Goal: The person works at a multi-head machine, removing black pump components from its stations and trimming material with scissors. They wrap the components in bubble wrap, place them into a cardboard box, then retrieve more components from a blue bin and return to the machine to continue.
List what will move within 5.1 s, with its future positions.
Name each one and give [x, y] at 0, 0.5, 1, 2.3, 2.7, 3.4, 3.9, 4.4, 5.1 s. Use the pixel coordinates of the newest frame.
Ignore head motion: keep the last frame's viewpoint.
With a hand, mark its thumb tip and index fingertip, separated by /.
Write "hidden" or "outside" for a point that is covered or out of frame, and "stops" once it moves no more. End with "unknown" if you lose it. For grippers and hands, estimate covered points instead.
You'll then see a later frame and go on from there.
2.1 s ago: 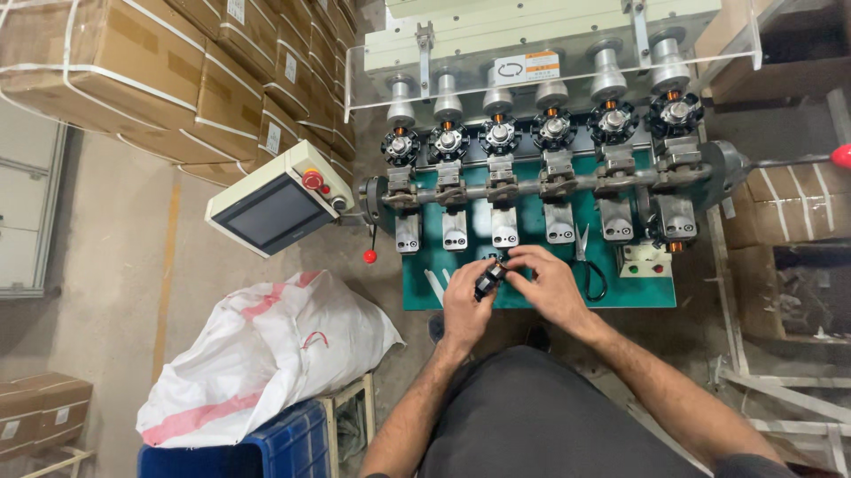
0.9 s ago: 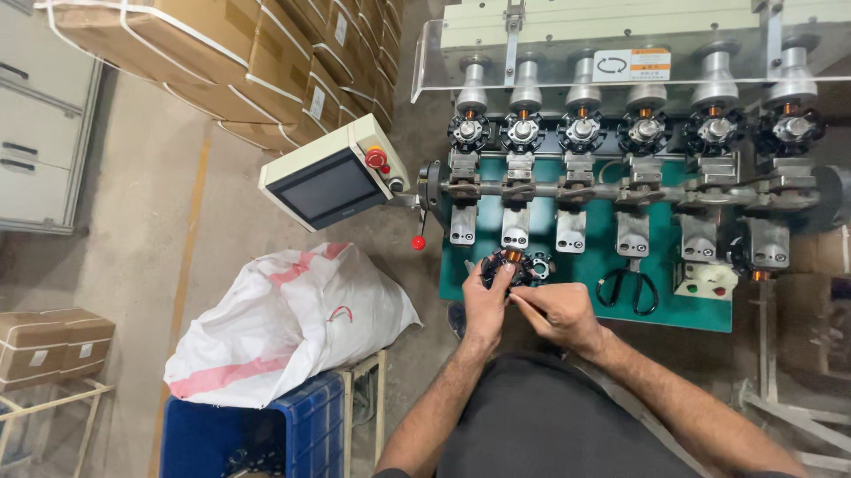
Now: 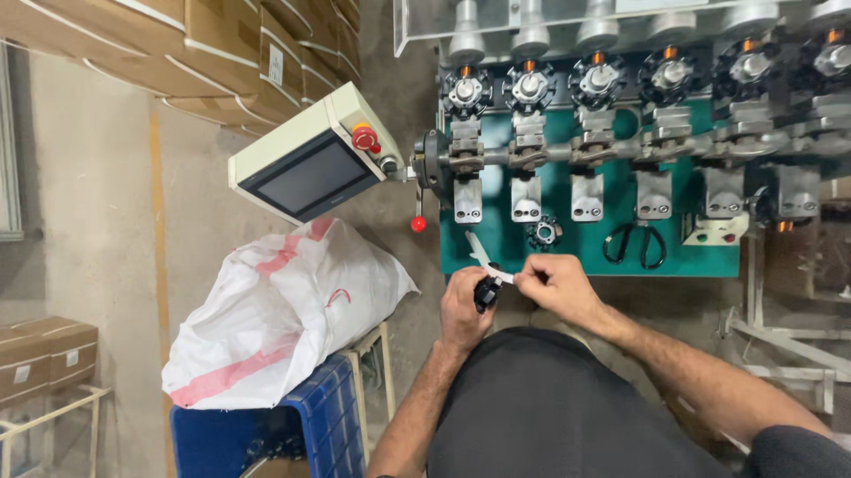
black stator with copper coil: [487, 292] [547, 273] [544, 264] [553, 234] stops
black stator with copper coil: [777, 216] [777, 216] [777, 216] [701, 284] [666, 280] [591, 241] [461, 285] [482, 303] [603, 303]
white insulation strip: [499, 275] [576, 267] hidden hidden hidden hidden hidden hidden hidden
white insulation strip: [477, 248] [477, 248] [477, 248] [477, 248] [477, 248] [477, 248] [484, 259] [490, 286] [565, 294]
left hand: [493, 297]/[483, 270] [570, 289]/[576, 264] [562, 263]/[550, 246] [730, 297]/[741, 269] [675, 251]/[685, 263] [592, 238]/[587, 223] [463, 275]/[461, 273] [486, 306]/[477, 284] [595, 317]/[596, 269]
right hand: [517, 277]/[524, 281] [602, 264]/[608, 261] [566, 267]/[570, 262] [709, 256]/[714, 282] [697, 258]/[686, 249] [613, 275]/[609, 268] [494, 265]/[493, 274] [507, 289]/[519, 293] [624, 327]/[629, 300]

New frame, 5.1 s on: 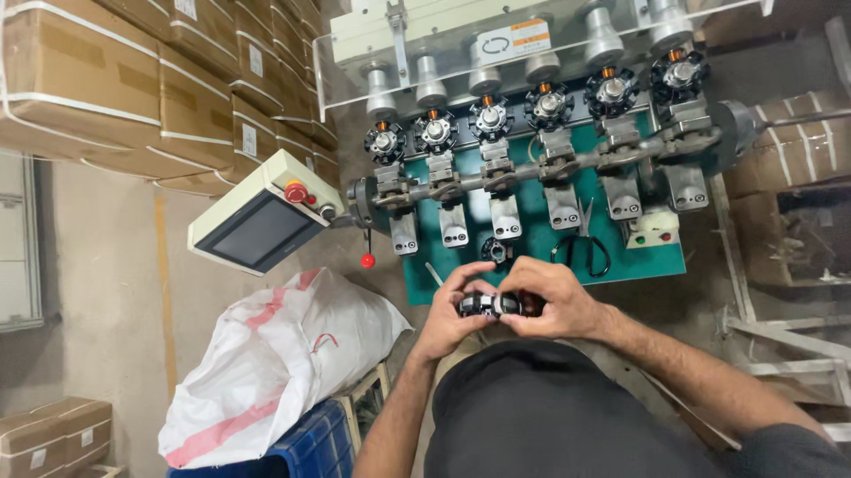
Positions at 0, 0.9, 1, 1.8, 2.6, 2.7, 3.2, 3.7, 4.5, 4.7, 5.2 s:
black stator with copper coil: [497, 251] [540, 294] [607, 348] hidden hidden hidden hidden hidden hidden hidden hidden
black stator with copper coil: [497, 304] [553, 288] [631, 352] hidden hidden hidden hidden hidden hidden hidden hidden
black stator with metal hub: hidden [544, 303] [614, 361] hidden hidden hidden hidden hidden hidden hidden hidden
left hand: [491, 318]/[488, 274] [548, 291]/[545, 278] [576, 334]/[579, 330] [489, 339]/[495, 321] outside outside outside outside outside outside outside
right hand: [508, 322]/[505, 296] [559, 275]/[555, 283] [638, 336]/[625, 334] outside [313, 350]/[323, 354] [295, 407]/[304, 409] outside outside outside outside outside

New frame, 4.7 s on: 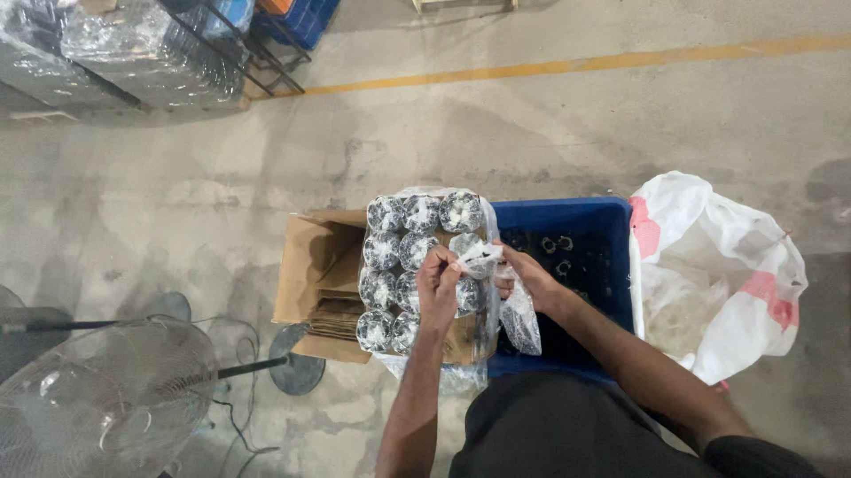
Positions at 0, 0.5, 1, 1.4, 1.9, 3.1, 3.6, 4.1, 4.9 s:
plastic-wrapped black stator: [481, 260] [542, 329] hidden hidden hidden hidden hidden hidden hidden
plastic-wrapped black stator: [465, 295] [465, 295] [465, 295] [457, 293] [515, 304] hidden hidden hidden hidden
plastic-wrapped black stator: [460, 212] [460, 212] [460, 212] [460, 212] [460, 212] [460, 213] [501, 268] hidden hidden
plastic-wrapped black stator: [422, 214] [422, 214] [422, 214] [422, 214] [422, 214] [422, 214] [422, 214] [422, 214] [514, 316]
bunch of clear plastic bags: [520, 321] [590, 371] [578, 320] [586, 314] [563, 343] [575, 338] [551, 325] [573, 366] [565, 362]
left hand: [453, 266]/[453, 268] [524, 331]/[519, 331] [495, 336]/[490, 333] [460, 297]/[453, 294] [492, 328]/[490, 321] [459, 216]/[456, 219] [470, 271]/[476, 273] [431, 248]/[429, 246] [481, 304]/[487, 304]
right hand: [496, 245]/[493, 265] [558, 302]/[552, 325] [581, 294]/[578, 294] [543, 269]/[542, 271] [523, 284]/[507, 290] [552, 296]/[554, 285] [516, 251]/[495, 280] [543, 330]/[543, 328] [524, 308]/[507, 312]

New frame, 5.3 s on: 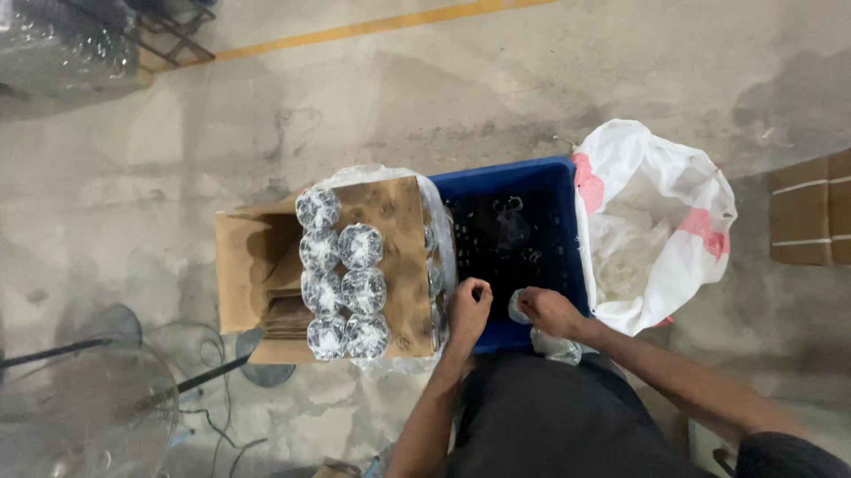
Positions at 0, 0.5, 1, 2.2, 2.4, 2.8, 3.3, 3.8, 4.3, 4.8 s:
plastic-wrapped black stator: [318, 208] [318, 208] [318, 208] [352, 249] [436, 283] hidden hidden hidden hidden hidden
plastic-wrapped black stator: [360, 246] [360, 246] [360, 246] [360, 246] [360, 246] [360, 246] [361, 252] [473, 293] hidden hidden
bunch of clear plastic bags: [548, 337] [598, 370] [562, 325] [512, 320] [496, 327] [530, 319] [549, 321] [506, 336] [539, 313] [645, 247]
left hand: [487, 287]/[485, 285] [519, 224]/[515, 204] [503, 258]/[508, 264] [323, 229]/[322, 238] [391, 269]/[390, 274] [464, 310]/[456, 313] [363, 257]/[353, 258] [442, 316]/[438, 317] [320, 268]/[311, 264] [382, 272]/[377, 265]
right hand: [518, 304]/[522, 303] [572, 313]/[572, 315] [565, 267]/[543, 274] [482, 286]/[471, 261] [464, 279]/[446, 282] [523, 293]/[526, 291] [513, 293]/[511, 289] [477, 292]/[463, 294] [524, 280]/[522, 291] [663, 238]/[665, 238]

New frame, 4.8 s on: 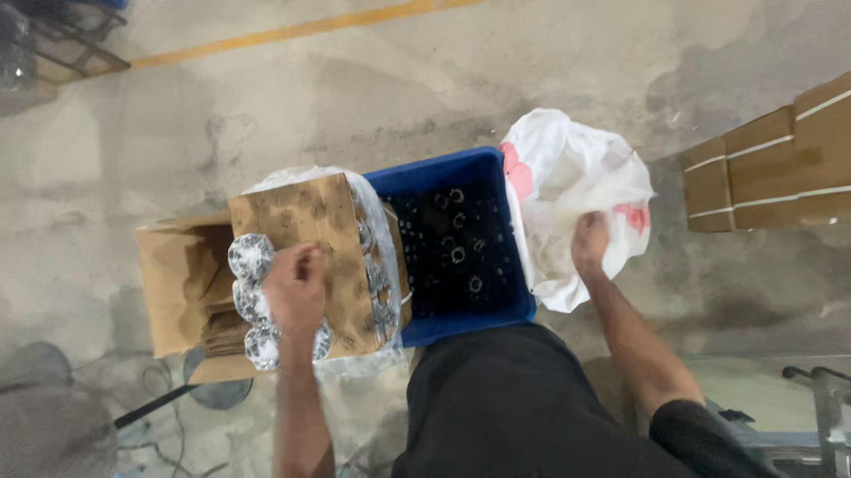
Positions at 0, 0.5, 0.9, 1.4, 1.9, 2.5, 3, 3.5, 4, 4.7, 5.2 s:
bare black stator core: hidden hidden hidden hidden hidden hidden [582, 449] outside outside outside outside
bare black stator core: hidden hidden hidden hidden hidden hidden [549, 420] outside outside outside outside
bare black stator core: hidden hidden hidden hidden hidden hidden [468, 275] outside outside hidden hidden
left hand: [316, 256]/[311, 249] [488, 296]/[474, 268] [460, 293]/[454, 279] [436, 269]/[437, 249] [434, 287]/[433, 269] [439, 291]/[427, 279] [494, 258]/[500, 247] outside outside outside outside
right hand: [584, 205]/[587, 205] [474, 268]/[477, 267] [471, 265]/[470, 262] [443, 253]/[444, 244] [457, 290]/[465, 266] [468, 283]/[472, 277] [572, 424]/[560, 405] outside outside outside outside

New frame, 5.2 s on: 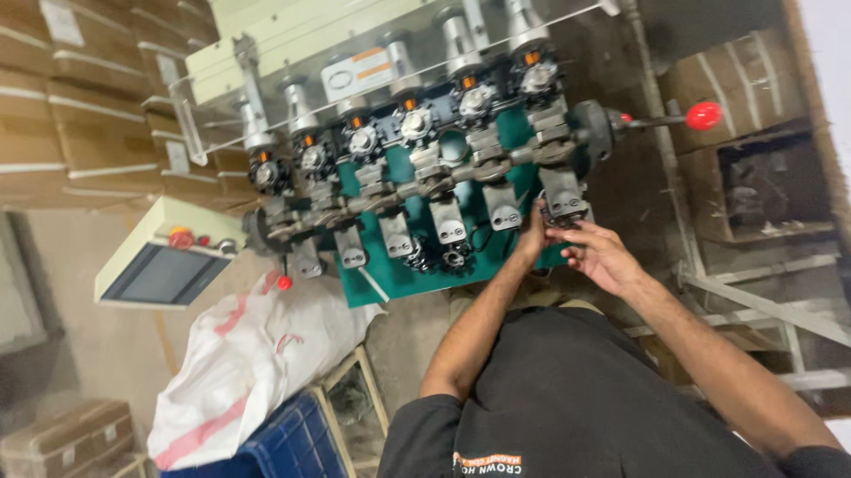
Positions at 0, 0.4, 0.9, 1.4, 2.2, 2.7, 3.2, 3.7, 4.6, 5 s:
bare black stator core: [455, 258] [463, 260] [501, 227] [509, 222] stops
bare black stator core: hidden hidden [456, 252] [456, 252] [456, 252] [456, 252] [456, 233] stops
left hand: [543, 201]/[563, 203] [477, 279]/[463, 233] [474, 205]/[510, 199] [488, 202]/[528, 198] [490, 201]/[527, 200] [472, 267]/[460, 237] [434, 212]/[467, 203] [449, 234]/[438, 221] [394, 227]/[426, 220] [403, 241]/[394, 225]
right hand: [567, 233]/[558, 225] [507, 265]/[492, 243] [505, 229]/[499, 230] [512, 230]/[502, 231] [531, 253]/[513, 236] [479, 253]/[479, 254] [453, 245]/[448, 245] [463, 263]/[455, 256] [409, 256]/[408, 256] [455, 262]/[450, 260]

